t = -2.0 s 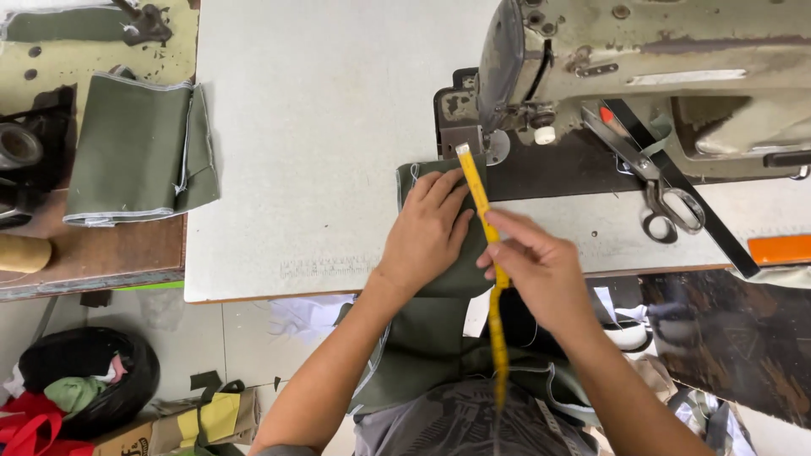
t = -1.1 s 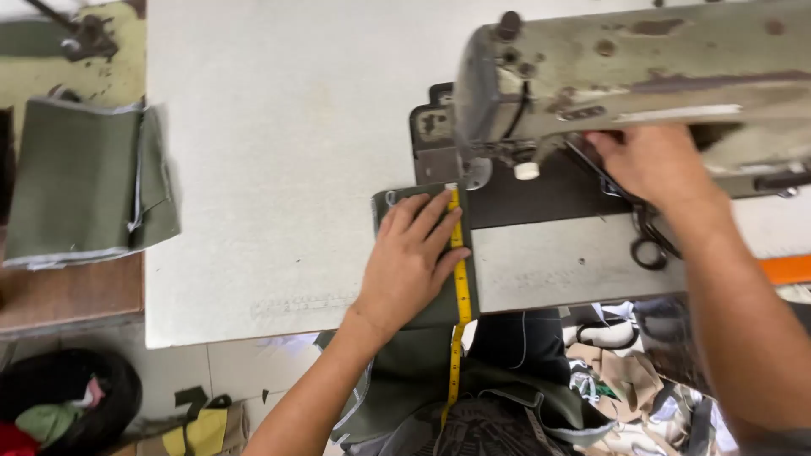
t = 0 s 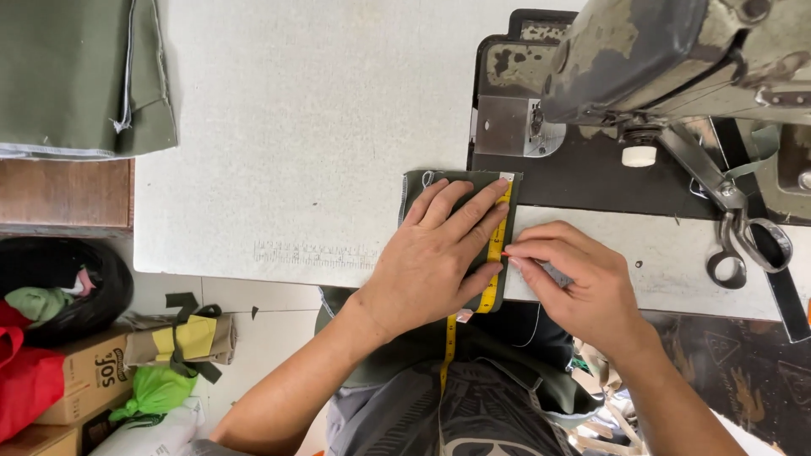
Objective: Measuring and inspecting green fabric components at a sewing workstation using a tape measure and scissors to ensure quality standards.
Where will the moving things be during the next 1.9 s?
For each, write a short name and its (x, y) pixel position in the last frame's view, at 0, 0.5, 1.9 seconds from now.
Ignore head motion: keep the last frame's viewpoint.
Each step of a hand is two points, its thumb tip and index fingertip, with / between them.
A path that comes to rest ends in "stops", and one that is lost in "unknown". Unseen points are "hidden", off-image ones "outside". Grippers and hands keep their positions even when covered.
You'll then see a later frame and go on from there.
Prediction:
yellow and white tape measure: (494, 260) (494, 259) (478, 343)
red tailor's chalk: (507, 255) hidden (648, 130)
left hand: (499, 262)/(504, 207) (499, 265)/(506, 210) (526, 264)/(516, 196)
right hand: (514, 256)/(508, 252) (543, 268)/(540, 267) (525, 245)/(518, 207)

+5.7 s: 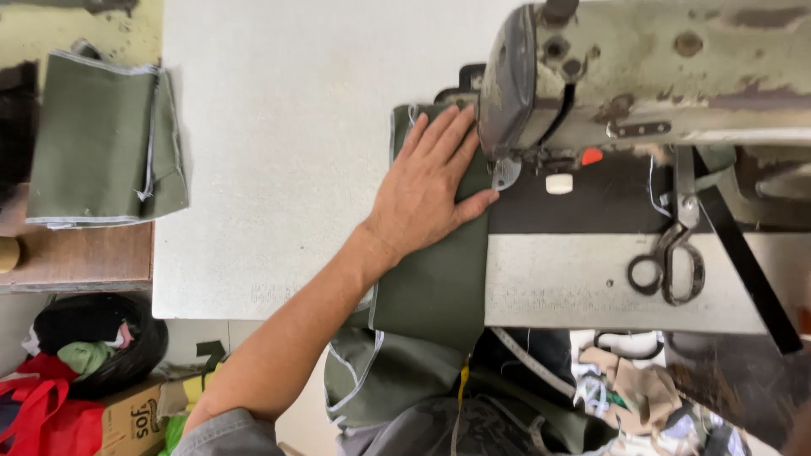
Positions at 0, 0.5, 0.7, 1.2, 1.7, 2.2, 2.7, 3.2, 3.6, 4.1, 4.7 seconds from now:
green fabric panel with white stitched edges: (428, 291) (421, 289) (421, 292) (368, 299) (374, 344) (352, 358) (312, 384) (299, 379) (286, 377) (287, 373) (329, 372)
large metal scissors: (686, 213) (686, 213) (686, 213) (679, 215) (456, 327) (450, 314) (495, 290) (414, 291) (447, 274) (436, 252) (644, 267)
left hand: (498, 191)/(481, 123) (488, 173)/(483, 115) (481, 166)/(493, 124) (370, 157)/(358, 109) (371, 241)/(345, 193) (369, 273)/(355, 218) (338, 334)/(358, 288) (320, 327)/(325, 298) (312, 323)/(318, 302) (308, 310)/(315, 291) (264, 300)/(270, 305)

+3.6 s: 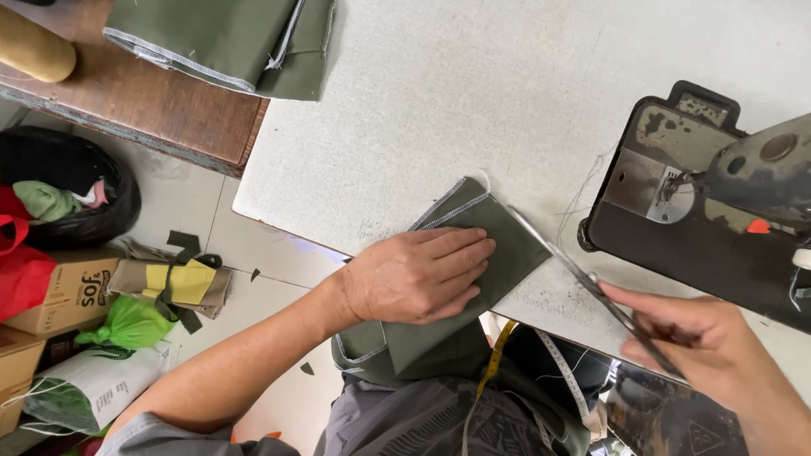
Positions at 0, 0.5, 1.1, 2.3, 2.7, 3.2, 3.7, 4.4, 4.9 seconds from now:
green fabric panel with white stitched edges: (424, 336) (427, 331) (460, 311) (333, 263) (291, 265) (230, 267) (232, 106) (363, 159) (385, 144)
yellow and white tape measure: (495, 357) (495, 357) (495, 357) (495, 357) (495, 357) (495, 357) (495, 357) (495, 357) (449, 415)
large metal scissors: (590, 284) (585, 258) outside stops
left hand: (478, 291)/(477, 268) (475, 276)/(484, 257) (490, 260)/(485, 265) unknown
right hand: (623, 347)/(605, 283) (616, 322)/(599, 267) (744, 372)/(778, 338) unknown

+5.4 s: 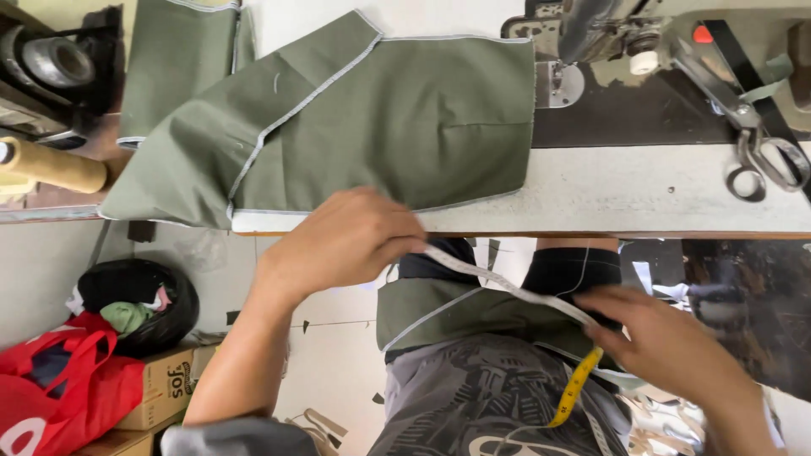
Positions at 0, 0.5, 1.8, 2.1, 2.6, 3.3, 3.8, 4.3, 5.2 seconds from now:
green fabric panel with white stitched edges: (475, 314) (475, 314) (475, 314) (475, 314) (475, 314) (475, 314) (475, 314) (475, 314) (549, 331)
yellow and white tape measure: (577, 380) (508, 140) (495, 167) (495, 172) (493, 176) (494, 165) (491, 159) (486, 167) (469, 191)
left hand: (427, 245)/(416, 252) (502, 66)/(516, 78) (494, 135)/(493, 77) (495, 147)/(494, 76) (498, 156)/(495, 75) (489, 91)/(491, 61) (488, 49)/(478, 49) (495, 150)/(496, 103) (556, 333)/(558, 329)
right hand: (583, 327)/(574, 301) (513, 186)/(508, 161) (489, 225)/(481, 196) (495, 233)/(482, 203) (493, 239)/(485, 210) (483, 233)/(478, 214) (481, 233)/(481, 216) (480, 239)/(482, 222) (620, 392)/(626, 340)

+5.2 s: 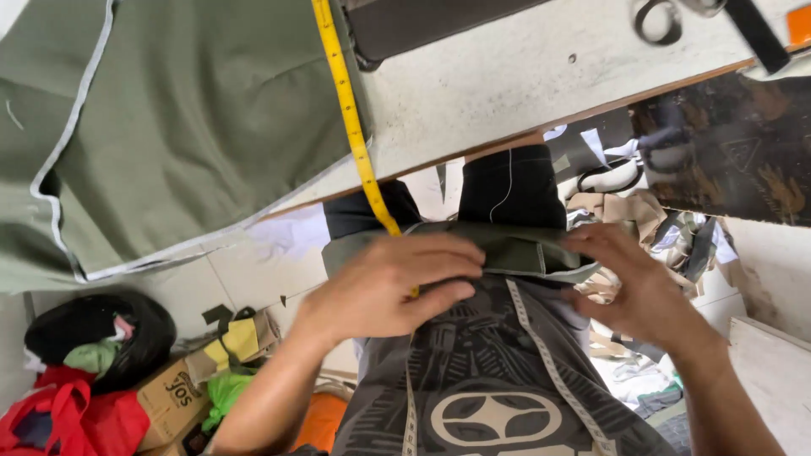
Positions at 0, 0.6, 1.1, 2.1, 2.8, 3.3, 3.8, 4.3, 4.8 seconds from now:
green fabric panel with white stitched edges: (139, 133) (139, 133) (139, 133) (139, 133) (139, 133) (139, 133) (139, 133) (139, 133) (145, 162)
green fabric panel with white stitched edges: (488, 251) (458, 252) (478, 244) (469, 249) (451, 231) (468, 222) (452, 226) (458, 245) (416, 247)
left hand: (464, 281)/(471, 270) (479, 266)/(478, 264) (439, 361)/(419, 343) (435, 317)/(418, 293) (244, 322)/(234, 303) (462, 321)/(446, 290) (557, 303)/(563, 279) (455, 275)/(430, 228) (274, 236)/(305, 210)
right hand: (565, 295)/(561, 241) (533, 302)/(530, 244) (486, 338)/(469, 338) (450, 325)/(435, 310) (660, 224)/(657, 205) (572, 246)/(580, 212) (606, 274)/(597, 241) (559, 268)/(546, 259) (448, 243)/(442, 237)

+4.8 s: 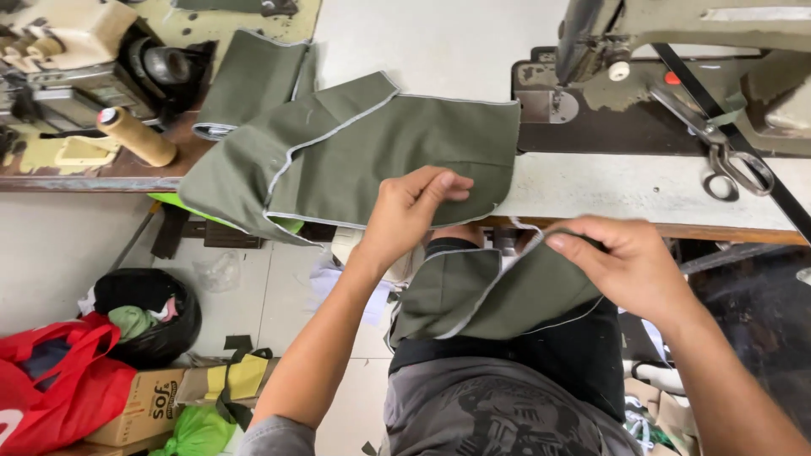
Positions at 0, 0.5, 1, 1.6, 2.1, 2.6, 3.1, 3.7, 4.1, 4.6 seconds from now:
green fabric panel with white stitched edges: (348, 158) (347, 165) (364, 202) (347, 309) (150, 94) (196, 140) (224, 146) (294, 296) (333, 378) hidden
green fabric panel with white stitched edges: (494, 294) (479, 278) (433, 272) (123, 346) outside (71, 344) (102, 364) (153, 361) (235, 325) (268, 335)
left hand: (456, 181)/(470, 185) (463, 194)/(472, 190) (412, 216)/(407, 199) outside outside outside outside (19, 318)/(28, 313) (136, 279)/(137, 259) (156, 274)/(174, 270)
right hand: (555, 241)/(548, 241) (515, 219)/(515, 220) (423, 195)/(425, 203) (145, 258)/(166, 254) (24, 195)/(2, 182) (128, 223)/(126, 222) (141, 234)/(147, 231) (246, 252)/(209, 220) (310, 211)/(313, 211) (312, 228)/(327, 240)

